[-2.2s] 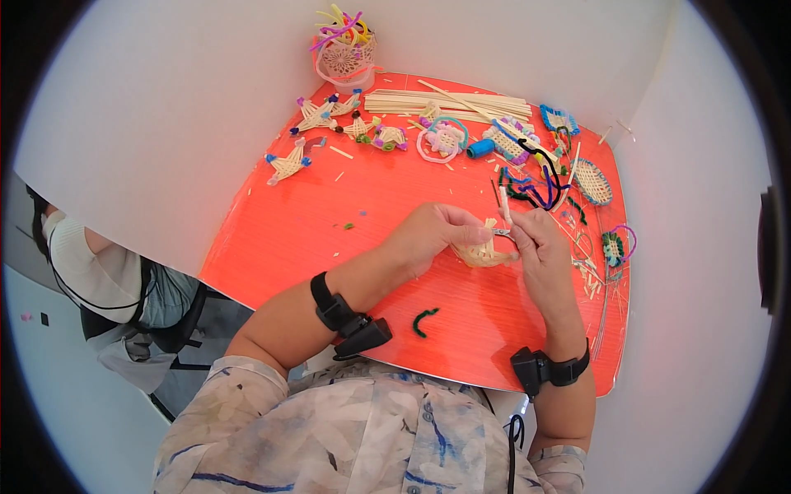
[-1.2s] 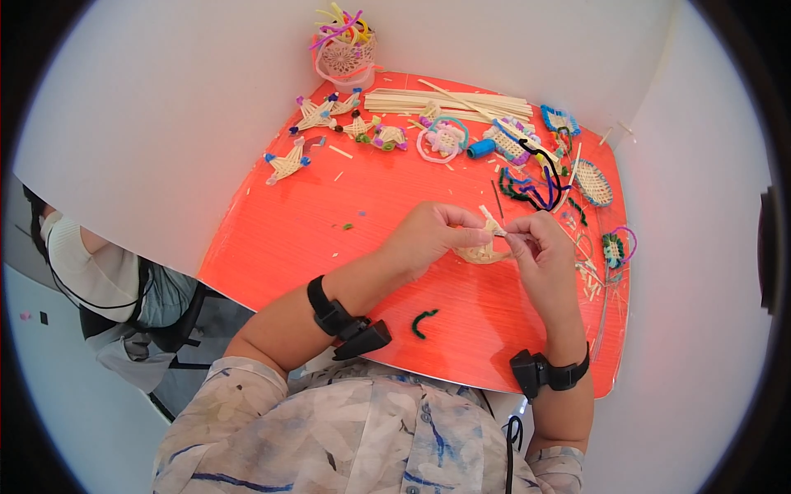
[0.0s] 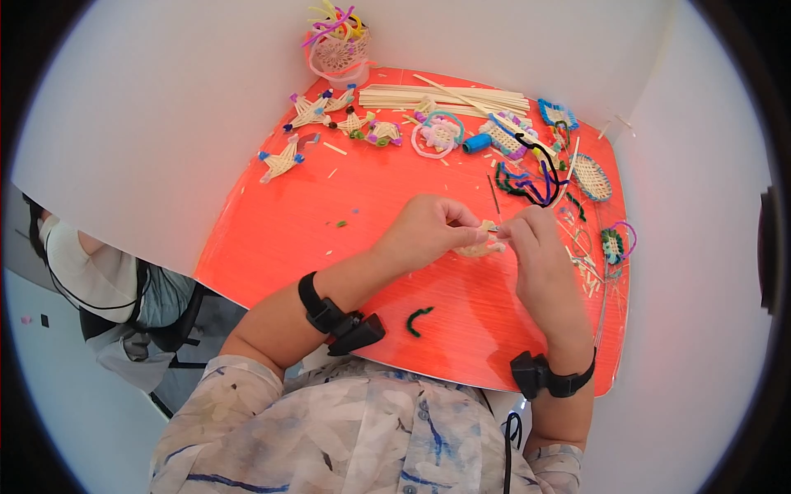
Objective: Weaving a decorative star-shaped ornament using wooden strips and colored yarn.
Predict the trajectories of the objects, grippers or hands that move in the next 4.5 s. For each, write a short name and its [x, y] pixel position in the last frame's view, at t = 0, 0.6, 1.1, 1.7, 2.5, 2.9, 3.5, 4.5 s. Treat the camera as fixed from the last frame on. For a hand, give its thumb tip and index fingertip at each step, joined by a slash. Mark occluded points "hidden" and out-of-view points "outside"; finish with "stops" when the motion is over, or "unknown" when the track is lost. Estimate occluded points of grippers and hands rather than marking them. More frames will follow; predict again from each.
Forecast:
woven wooden strip ornament: [477, 247] [484, 264] [471, 254] [466, 269] [458, 289] [490, 290] [467, 270] [488, 261]
cream pipe cleaner piece: [496, 245] [488, 251] [483, 241] [486, 253] [489, 269] [492, 287] [487, 250] [492, 259]
left hand: [482, 235]/[476, 234] [481, 267]/[477, 261] [478, 246]/[474, 243] [473, 264]/[470, 258] [470, 288]/[470, 279] [484, 295]/[469, 288] [478, 262]/[474, 259] [481, 275]/[473, 270]
right hand: [511, 246]/[508, 236] [500, 247]/[506, 241] [497, 267]/[495, 252] [491, 263]/[488, 251] [490, 272]/[491, 265] [500, 276]/[506, 276] [496, 260]/[499, 261] [503, 262]/[512, 265]

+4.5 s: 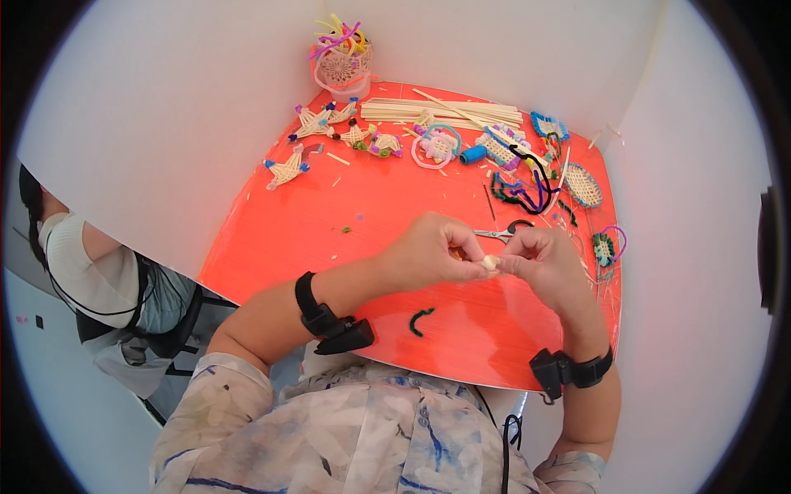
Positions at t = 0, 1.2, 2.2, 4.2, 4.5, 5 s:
woven wooden strip ornament: [487, 263] [482, 254] [475, 253] [475, 264] [469, 261] [469, 274]
cream pipe cleaner piece: [491, 262] [487, 234] [475, 226] [488, 257] [483, 236] [475, 251]
left hand: [480, 276]/[473, 272] [468, 245]/[473, 237] [472, 233]/[473, 236] [469, 265]/[471, 263] [466, 244]/[466, 241] [471, 261]/[471, 255]
right hand: [501, 264]/[509, 267] [484, 241]/[489, 235] [492, 244]/[491, 226] [486, 268]/[487, 268] [493, 245]/[495, 223] [487, 259]/[492, 257]

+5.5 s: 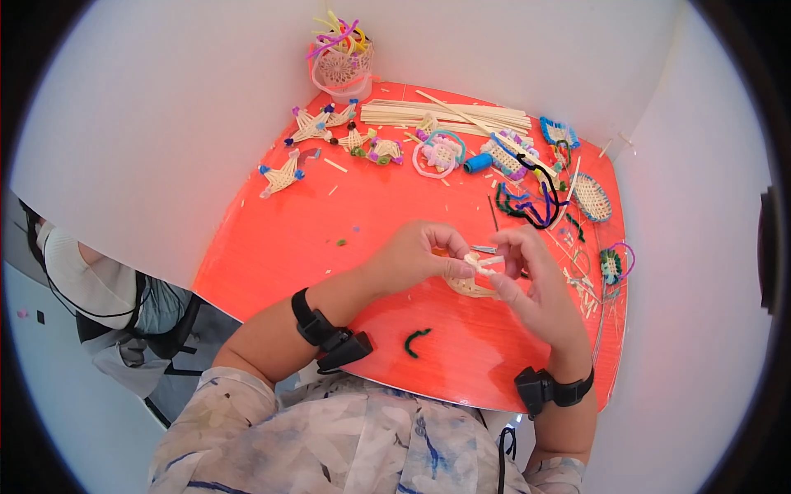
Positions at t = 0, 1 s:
right hand: [493, 279]/[498, 268] [503, 265]/[508, 237]

